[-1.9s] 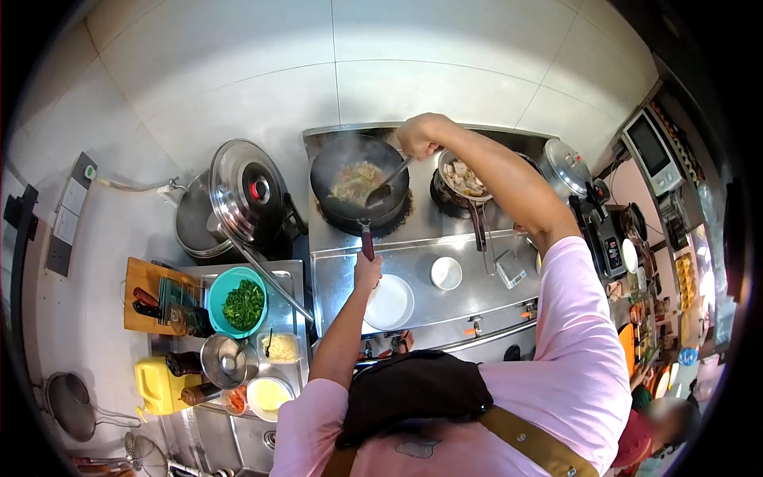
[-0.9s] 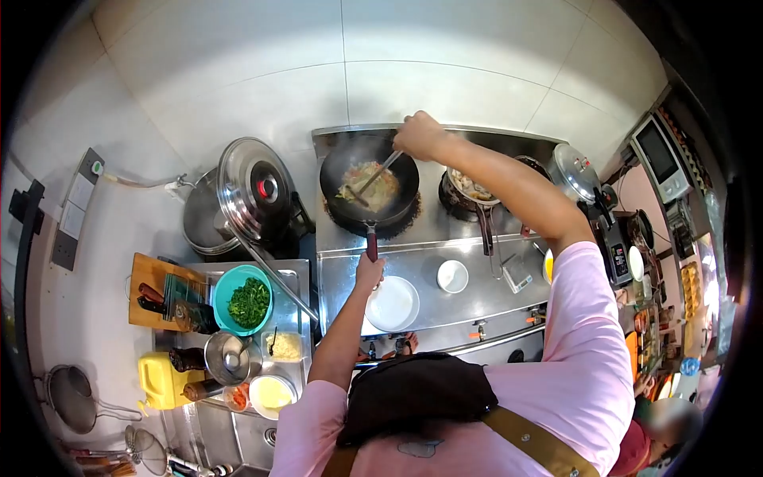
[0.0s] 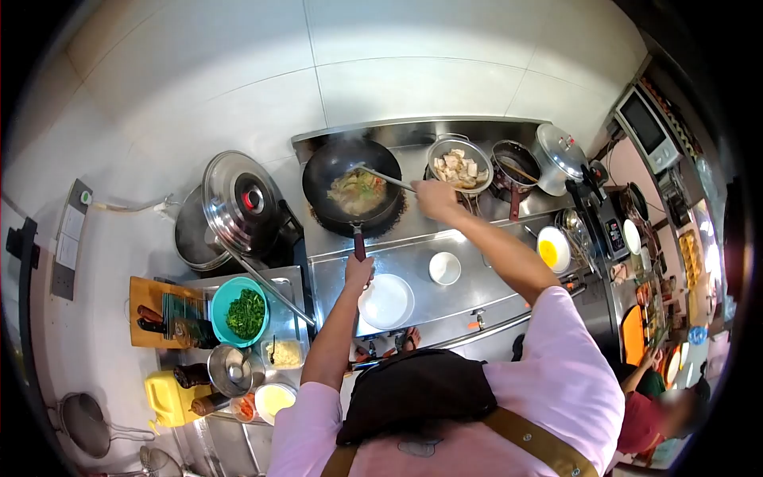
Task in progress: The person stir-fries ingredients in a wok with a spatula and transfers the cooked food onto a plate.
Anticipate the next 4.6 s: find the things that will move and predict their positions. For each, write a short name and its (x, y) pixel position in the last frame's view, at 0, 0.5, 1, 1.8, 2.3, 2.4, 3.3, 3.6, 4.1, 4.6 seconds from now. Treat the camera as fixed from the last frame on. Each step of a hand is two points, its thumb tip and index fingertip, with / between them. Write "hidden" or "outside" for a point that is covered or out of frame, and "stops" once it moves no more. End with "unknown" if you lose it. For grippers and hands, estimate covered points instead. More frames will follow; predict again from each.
long metal spatula: (387, 179) (395, 209) (401, 219) (381, 231) (381, 231) (381, 231) (381, 231) (381, 231) (381, 231) (385, 206)
round white plate: (386, 301) (386, 301) (386, 301) (386, 301) (386, 301) (405, 290) (456, 281) (455, 279) (433, 286) (433, 286)
left hand: (373, 258)/(365, 258) (366, 257)/(360, 260) (365, 255)/(360, 258) (368, 336)/(368, 335) (387, 316)/(378, 308) (399, 315)/(393, 308) (364, 370)/(365, 372) (354, 362)/(356, 363) (343, 381)/(343, 384) (341, 331)/(343, 327)
right hand: (422, 197)/(417, 192) (427, 236)/(422, 225) (430, 245)/(423, 229) (421, 281)/(418, 283) (449, 278)/(448, 274) (439, 288)/(439, 295) (476, 293)/(474, 299) (469, 298)/(469, 303) (439, 280)/(443, 292) (395, 236)/(396, 237)

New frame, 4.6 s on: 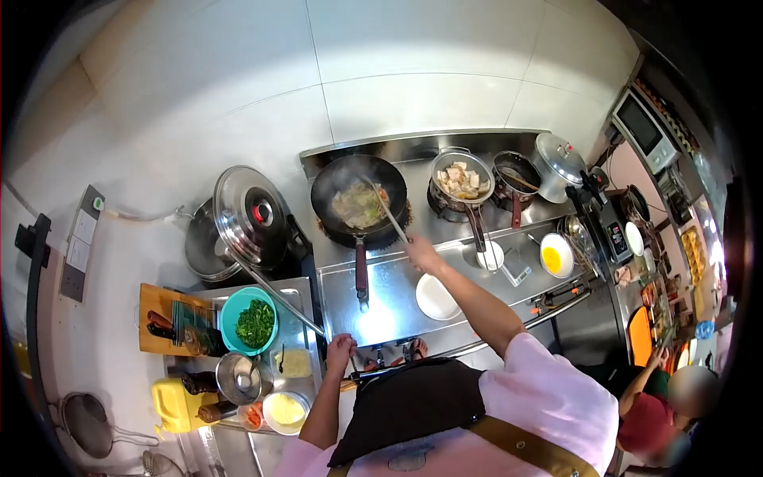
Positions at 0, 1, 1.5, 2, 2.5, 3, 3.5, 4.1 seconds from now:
long metal spatula: (391, 217) (384, 181) (392, 209) (394, 195) (380, 192) (356, 200) (366, 169) (383, 208)
left hand: (350, 339)/(351, 336) (371, 363)/(372, 359) (366, 359)/(368, 357) (367, 360)/(369, 358) (365, 363)/(367, 360) (362, 366)/(364, 364) (363, 363)/(365, 360) (361, 264)/(363, 269)
right hand: (401, 245)/(402, 246) (419, 184)/(409, 178) (424, 222)/(417, 216) (433, 185)/(431, 187) (406, 171)/(412, 169) (380, 181)/(385, 181) (386, 178)/(392, 181) (393, 212)/(396, 212)

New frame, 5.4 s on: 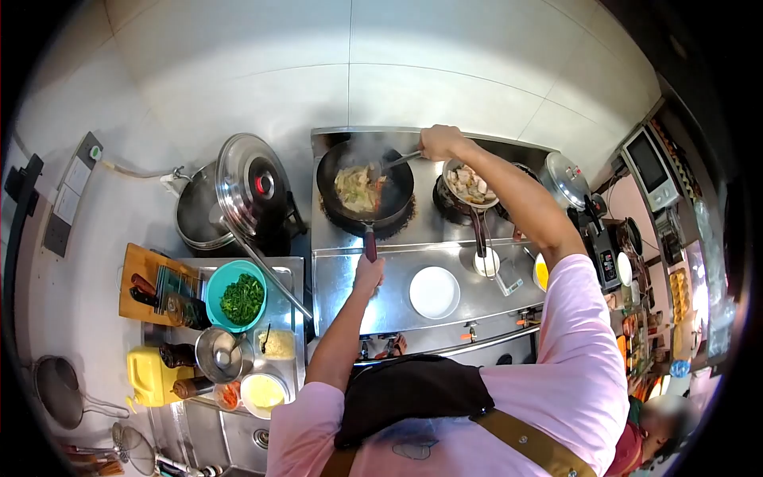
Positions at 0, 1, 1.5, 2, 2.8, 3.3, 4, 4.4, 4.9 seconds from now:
long metal spatula: (402, 160) (424, 173) (389, 180) (427, 222) (436, 214) (418, 189) (400, 182) (414, 165) (396, 191)
right hand: (429, 152)/(429, 150) (456, 163)/(456, 164) (419, 197)/(413, 185) (460, 249)/(462, 247) (469, 231)/(468, 230) (445, 198)/(445, 203) (426, 201)/(429, 197) (429, 163)/(436, 167) (427, 212)/(423, 201)

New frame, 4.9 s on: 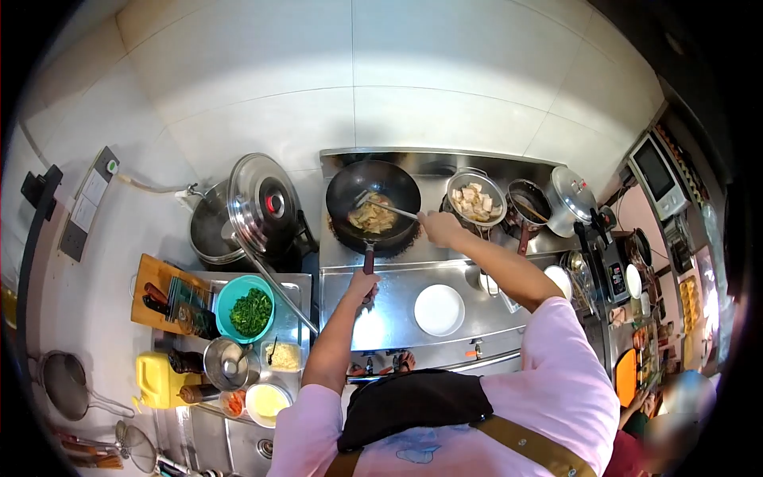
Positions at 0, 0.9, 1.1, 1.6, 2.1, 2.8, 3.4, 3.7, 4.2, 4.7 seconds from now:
long metal spatula: (398, 211) (426, 223) (411, 224) (406, 222) (409, 242) (416, 241) (404, 236) (410, 236) (413, 239) (412, 242)
right hand: (428, 231)/(424, 220) (463, 235)/(459, 230) (443, 233)/(441, 229) (437, 242)/(435, 238) (433, 276)/(429, 261) (433, 282)/(436, 267) (432, 266)/(426, 250) (442, 268)/(436, 251) (453, 272)/(444, 254) (434, 270)/(431, 263)

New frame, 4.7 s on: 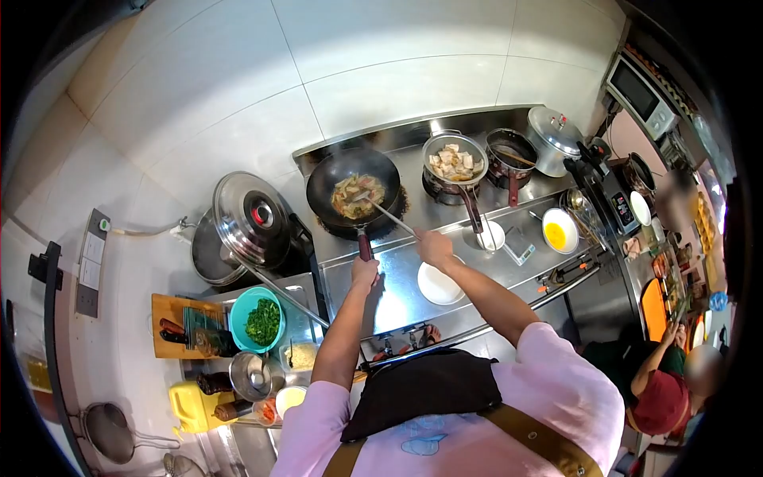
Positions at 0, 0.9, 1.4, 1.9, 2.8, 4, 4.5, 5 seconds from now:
long metal spatula: (392, 218) (390, 229) (397, 237) (395, 241) (389, 239) (388, 237) (385, 179) (395, 172)
left hand: (378, 260)/(372, 261) (387, 349)/(386, 347) (392, 351)/(391, 346) (398, 364)/(395, 360) (404, 354)/(402, 349) (402, 349)/(402, 348) (403, 348)/(402, 347) (355, 282)/(364, 284)
right hand: (421, 240)/(417, 234) (414, 271)/(414, 253) (420, 276)/(417, 261) (421, 276)/(421, 263) (420, 274)/(419, 268) (418, 269)/(418, 262) (422, 193)/(425, 185) (421, 162)/(423, 166)

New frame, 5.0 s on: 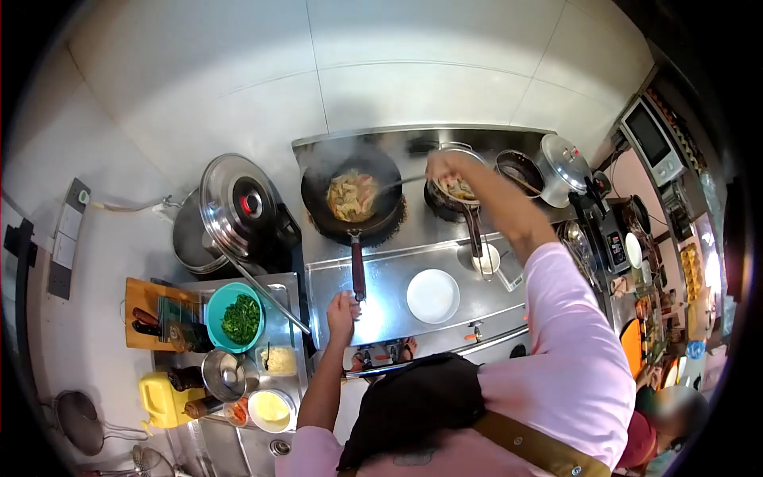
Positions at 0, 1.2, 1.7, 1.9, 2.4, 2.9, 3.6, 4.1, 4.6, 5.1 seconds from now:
black wok with red handle: (352, 188) (363, 223) (375, 247) (382, 254) (382, 246) (359, 225) (370, 227) stops
long metal spatula: (403, 181) (413, 238) (421, 290) (431, 301) (455, 314) (483, 335) (469, 314) (483, 319) (474, 298) (400, 248)
left hand: (345, 293)/(353, 295) (374, 327)/(368, 325) (359, 353)/(353, 353) (358, 359)/(353, 359) (358, 352)/(352, 349) (343, 330)/(337, 329) (358, 333)/(352, 332) stops
right hand: (432, 176)/(434, 181) (456, 238)/(451, 239) (455, 313)/(454, 305) (467, 328)/(466, 319) (490, 348)/(490, 337) (513, 372)/(513, 364) (506, 322)/(507, 318) (513, 331)/(514, 324) (521, 332)/(520, 325) (429, 246)/(437, 253)

